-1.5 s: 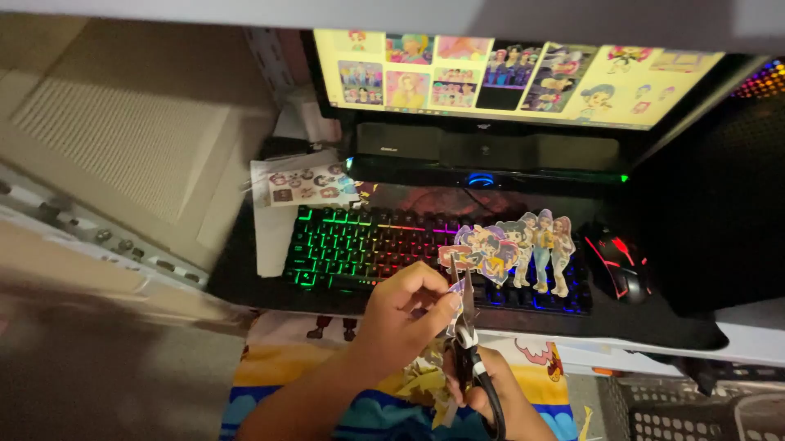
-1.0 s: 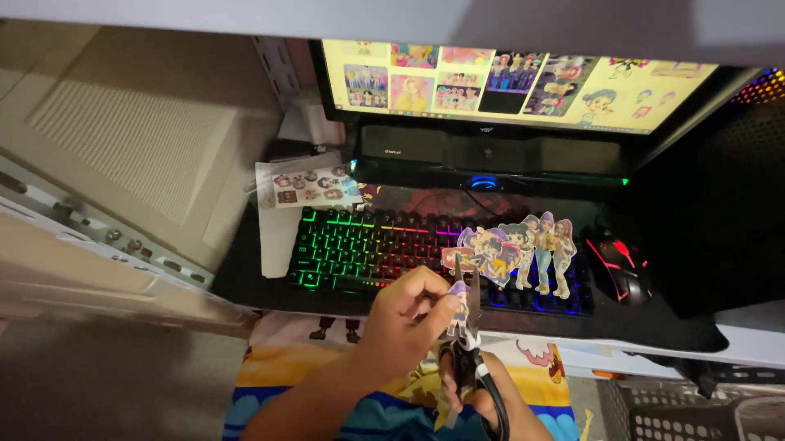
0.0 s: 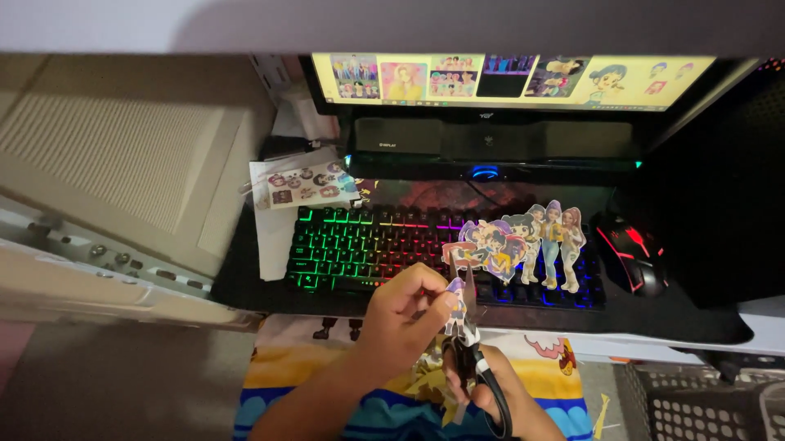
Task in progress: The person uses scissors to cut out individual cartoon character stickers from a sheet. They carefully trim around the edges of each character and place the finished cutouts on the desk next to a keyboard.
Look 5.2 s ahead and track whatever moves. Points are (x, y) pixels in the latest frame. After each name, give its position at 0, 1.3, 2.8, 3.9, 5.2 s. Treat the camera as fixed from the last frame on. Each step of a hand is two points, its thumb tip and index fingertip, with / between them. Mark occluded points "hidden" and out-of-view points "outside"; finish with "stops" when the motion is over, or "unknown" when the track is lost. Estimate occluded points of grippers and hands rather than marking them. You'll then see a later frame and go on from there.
purple-haired character sticker: (456, 305) (471, 313) (470, 318) stops
left hand: (451, 298)/(439, 307) (460, 303)/(445, 322) (457, 299)/(451, 315) stops
right hand: (486, 391)/(452, 387) (491, 393)/(453, 387) (488, 398)/(453, 394) (487, 406)/(456, 404) (499, 411)/(463, 396)

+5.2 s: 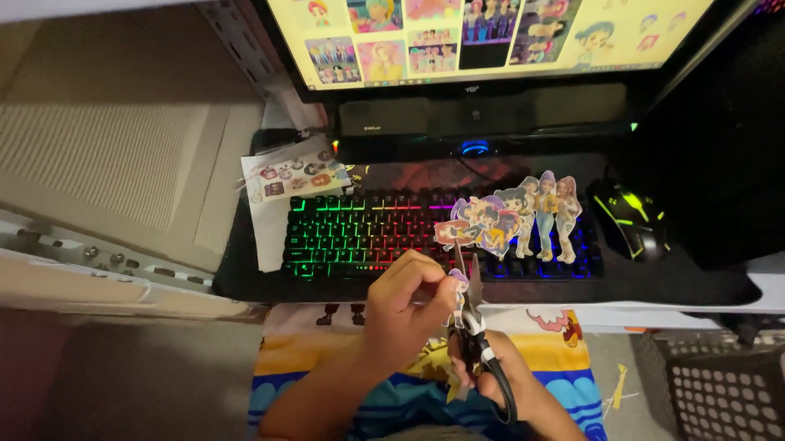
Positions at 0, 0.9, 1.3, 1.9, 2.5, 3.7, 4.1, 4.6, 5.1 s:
black-handled scissors: (473, 327) (475, 325) (476, 326) (475, 327) (474, 327) (531, 338) (477, 398) (561, 358) (621, 401)
purple-haired character sticker: (457, 296) (459, 297) (460, 296) (460, 299) (461, 302) (431, 309) (420, 330) (325, 320) (241, 366)
left hand: (451, 279)/(440, 294) (455, 280)/(442, 297) (455, 280)/(442, 295) (454, 283)/(441, 297) (453, 287)/(438, 299) (417, 297)/(415, 307) (409, 317)/(399, 314) (320, 311)/(322, 303) (236, 378)/(235, 369)
right hand: (491, 383)/(461, 372) (487, 379)/(462, 370) (488, 378)/(461, 369) (490, 379)/(459, 373) (485, 376)/(456, 376) (519, 383)/(496, 363) outside/(453, 413) (540, 385)/(558, 355) (596, 411)/(609, 409)

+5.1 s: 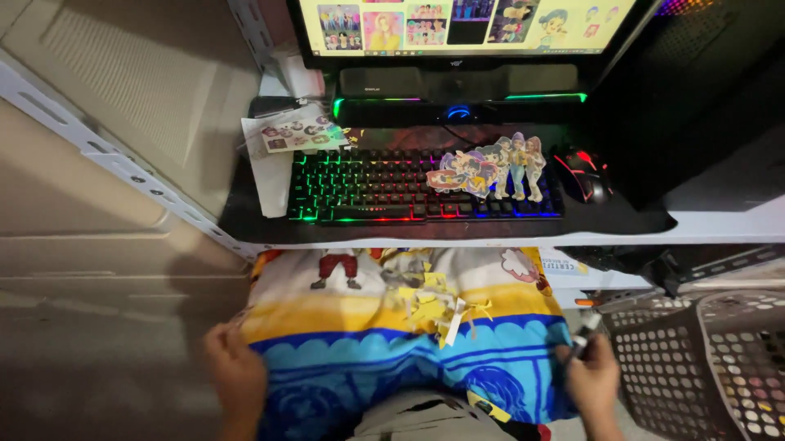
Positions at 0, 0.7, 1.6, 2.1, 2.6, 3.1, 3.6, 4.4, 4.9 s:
black-handled scissors: (581, 338) (560, 362) (493, 335) (487, 333) (485, 334) (483, 332) stops
purple-haired character sticker: (235, 322) (229, 344) (470, 273) (471, 278) (469, 287) (468, 285) (467, 281) (469, 276) (474, 276)
colorful cartoon-print pillow: (405, 328) (398, 346) (403, 335) stops
left hand: (231, 333)/(229, 326) (224, 358)/(217, 357) (456, 264)/(466, 245) (466, 270)/(471, 251) (465, 277)/(470, 262) (463, 276)/(468, 258) (465, 275)/(460, 263) (460, 275)/(464, 255) (461, 273)/(461, 252)
right hand: (561, 349)/(572, 347) (553, 387)/(558, 378) (513, 388)/(463, 348) (506, 386)/(459, 357) (515, 386)/(470, 381) (510, 381)/(471, 378) (507, 381)/(472, 380) (501, 374)/(470, 379) (502, 376)/(470, 380)

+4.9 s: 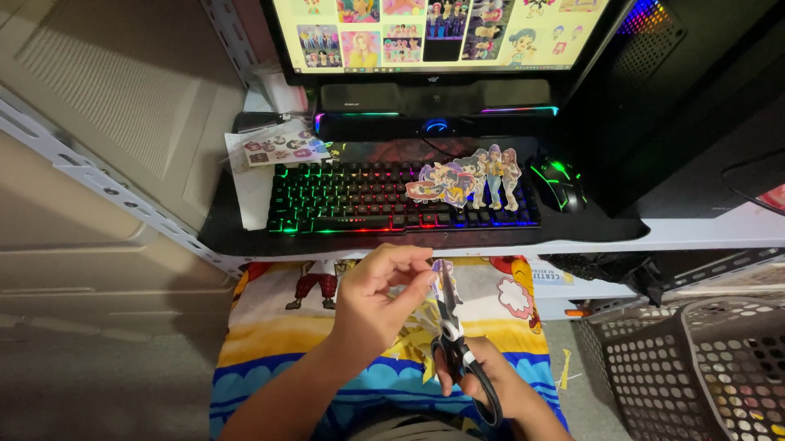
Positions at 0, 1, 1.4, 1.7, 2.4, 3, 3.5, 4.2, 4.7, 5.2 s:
left hand: (431, 278)/(430, 257) (434, 278)/(456, 263) (440, 280)/(444, 239) (428, 281)/(425, 283) (434, 297)/(428, 286) (432, 295)/(401, 293) (432, 296)/(399, 293) (434, 296)/(400, 296) (435, 298)/(409, 296) (434, 296)/(420, 290)

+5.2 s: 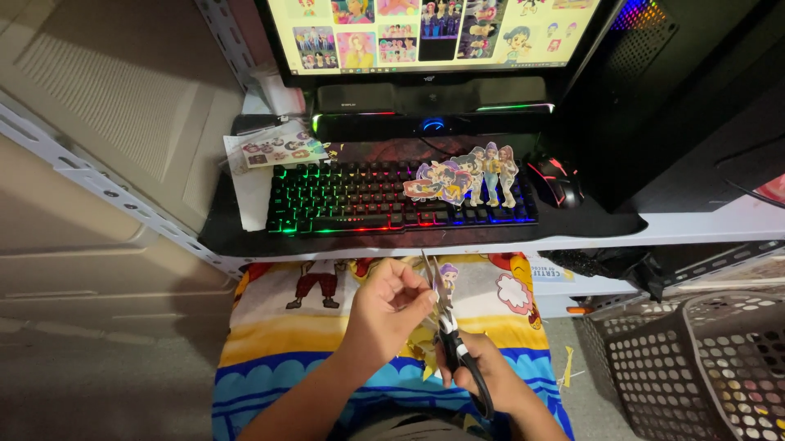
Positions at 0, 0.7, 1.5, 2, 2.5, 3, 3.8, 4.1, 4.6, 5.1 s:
left hand: (432, 296)/(418, 290) (433, 291)/(429, 299) (435, 289)/(430, 300) (436, 290)/(433, 303) (431, 286)/(427, 289) (433, 288)/(428, 298) stops

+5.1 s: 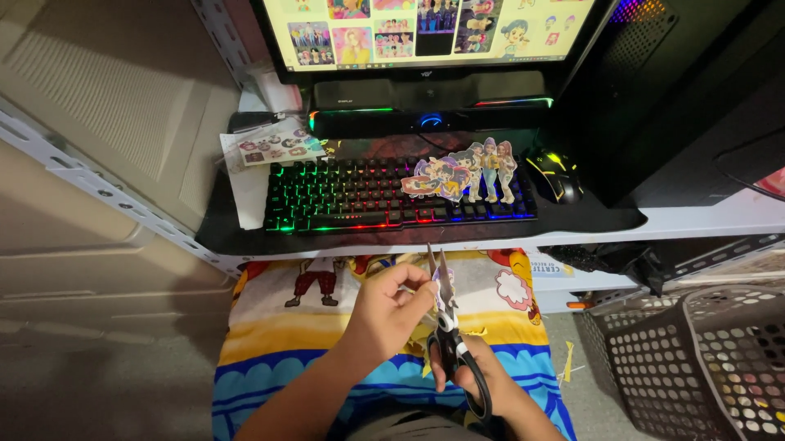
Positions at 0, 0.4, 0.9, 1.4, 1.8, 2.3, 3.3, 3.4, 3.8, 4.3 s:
left hand: (434, 287)/(431, 297) (433, 285)/(432, 293) (435, 285)/(433, 295) (435, 290)/(433, 301) (433, 288)/(431, 296) (428, 277)/(424, 283) (430, 280)/(428, 285) (430, 279)/(428, 286) (429, 278)/(427, 286) (424, 282)/(430, 248)
right hand: (463, 369)/(436, 379) (466, 370)/(442, 378) (467, 369)/(442, 378) (466, 368)/(441, 379) (464, 370)/(439, 374) (455, 387)/(422, 372) (454, 378)/(427, 379) (454, 378)/(427, 379) (453, 376)/(430, 380) (461, 376)/(433, 385)

